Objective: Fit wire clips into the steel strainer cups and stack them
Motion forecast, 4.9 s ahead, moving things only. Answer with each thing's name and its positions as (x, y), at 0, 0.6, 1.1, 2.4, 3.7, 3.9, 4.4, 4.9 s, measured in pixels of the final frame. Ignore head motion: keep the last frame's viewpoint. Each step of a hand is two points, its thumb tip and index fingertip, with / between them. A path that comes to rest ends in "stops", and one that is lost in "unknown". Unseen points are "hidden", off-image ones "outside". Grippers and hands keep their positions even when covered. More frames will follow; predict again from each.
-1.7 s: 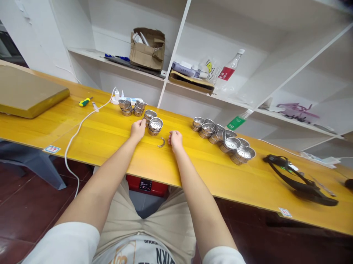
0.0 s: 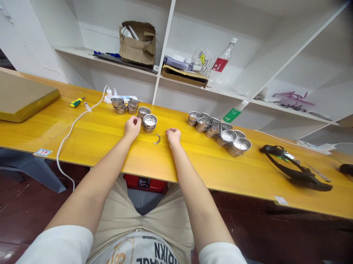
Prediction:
perforated steel strainer cup: (150, 121) (150, 121) (150, 121) (150, 121) (150, 121) (150, 121) (150, 120) (139, 111)
left hand: (140, 119)/(139, 123) (140, 120)/(139, 123) (140, 120)/(139, 123) (150, 123)/(140, 118) (143, 119)/(136, 126) (147, 122)/(144, 120) (149, 126)/(150, 125) (141, 115)/(140, 116)

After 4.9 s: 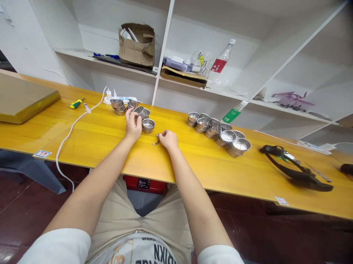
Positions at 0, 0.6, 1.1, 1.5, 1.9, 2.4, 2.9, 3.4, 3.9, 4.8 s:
perforated steel strainer cup: (138, 112) (139, 115) (137, 114) (138, 116) (149, 122) (152, 126) (153, 127) (154, 127) (155, 128) (157, 131)
thin curved wire clip: hidden (158, 137) (164, 136) (165, 135) (164, 136) (161, 134) (160, 134) (162, 132) stops
left hand: (141, 116)/(139, 116) (139, 116)/(137, 118) (140, 116)/(135, 118) (144, 120)/(133, 110) (152, 128)/(147, 114) (152, 132)/(154, 117) (156, 134)/(155, 119) (154, 133)/(157, 120) (154, 134)/(158, 121) (159, 141)/(159, 126)
right hand: (159, 133)/(162, 137) (159, 138)/(160, 141) (163, 132)/(164, 135) (166, 128)/(166, 128) (167, 128)/(167, 128) (168, 117)/(168, 125) (167, 117)/(169, 128) (169, 115)/(169, 126) (163, 118)/(166, 128) (160, 122)/(161, 129)

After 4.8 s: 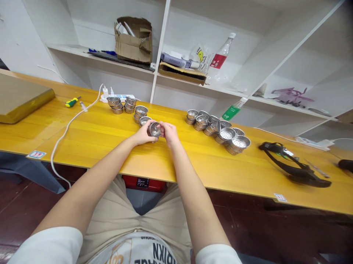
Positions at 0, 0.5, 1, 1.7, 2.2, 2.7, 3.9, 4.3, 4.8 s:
left hand: (157, 140)/(157, 124) (154, 120)/(156, 125) (153, 119)/(155, 129) (151, 117)/(155, 125) (148, 116)/(153, 126) (148, 118)/(154, 127) (151, 118)/(154, 128) (148, 116)/(151, 125) (146, 118)/(150, 123)
right hand: (158, 120)/(159, 127) (156, 122)/(155, 128) (153, 125)/(154, 130) (157, 120)/(157, 124) (152, 124)/(155, 126) (152, 127)/(155, 127) (155, 129)/(156, 124) (154, 128)/(154, 130) (146, 131)/(146, 130)

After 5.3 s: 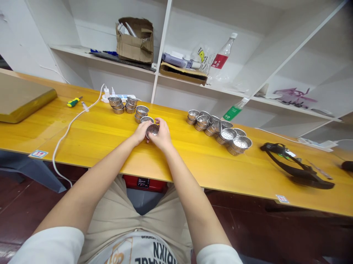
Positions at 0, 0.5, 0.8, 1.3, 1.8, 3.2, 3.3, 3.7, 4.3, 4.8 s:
perforated steel strainer cup: (152, 131) (152, 132) (151, 130) (156, 128) (156, 130) (112, 114) stops
perforated steel strainer cup: (147, 120) (147, 120) (147, 120) (147, 120) (147, 120) (147, 120) (149, 123) (149, 119) (139, 118) (142, 119)
left hand: (153, 119)/(154, 126) (153, 119)/(154, 126) (149, 116)/(155, 125) (154, 125)/(153, 124) (152, 124)/(152, 125) (133, 117)/(130, 108) (134, 113)/(131, 108) (150, 128)/(148, 111) (144, 123)/(139, 111) (146, 125)/(141, 113)
right hand: (149, 133)/(153, 119) (156, 131)/(156, 121) (155, 129)/(155, 127) (160, 127)/(161, 125) (158, 129)/(158, 128) (152, 128)/(149, 123) (152, 128)/(150, 125) (155, 125)/(153, 124) (157, 135)/(161, 137) (159, 135)/(159, 137)

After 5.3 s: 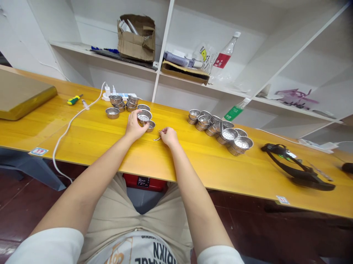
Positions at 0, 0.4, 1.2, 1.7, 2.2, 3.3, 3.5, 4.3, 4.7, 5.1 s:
thin curved wire clip: (158, 137) (159, 136) (158, 135) (158, 135) (162, 135) (166, 135) (166, 132) (162, 131) stops
right hand: (161, 132)/(160, 132) (162, 132)/(161, 132) (159, 134)/(162, 137) (159, 136)/(162, 139) (164, 133)/(164, 135) (167, 135)/(168, 137) (167, 131)/(168, 130) (164, 116)/(165, 125) stops

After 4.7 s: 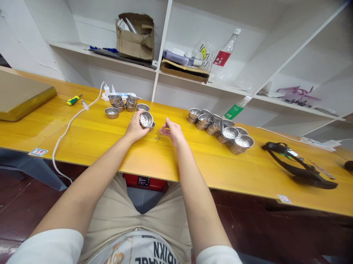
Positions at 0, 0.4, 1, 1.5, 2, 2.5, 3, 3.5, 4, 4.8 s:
perforated steel strainer cup: (146, 120) (146, 120) (146, 121) (147, 121) (148, 122) (152, 125) (152, 126) (153, 125) (152, 127) (153, 131)
left hand: (148, 128)/(145, 112) (148, 128)/(145, 112) (149, 128)/(146, 113) (149, 128)/(146, 113) (150, 128)/(149, 114) (153, 130)/(155, 118) (152, 131)/(156, 119) (153, 133)/(156, 119) (151, 116)/(156, 120) (152, 121)/(156, 124)
right hand: (165, 114)/(165, 126) (164, 115)/(165, 126) (165, 117)/(163, 120) (165, 119)/(163, 123) (169, 111)/(168, 124) (161, 114)/(162, 129) (155, 118)/(159, 131) (159, 116)/(162, 129) (159, 116)/(162, 130) (155, 123)/(162, 129)

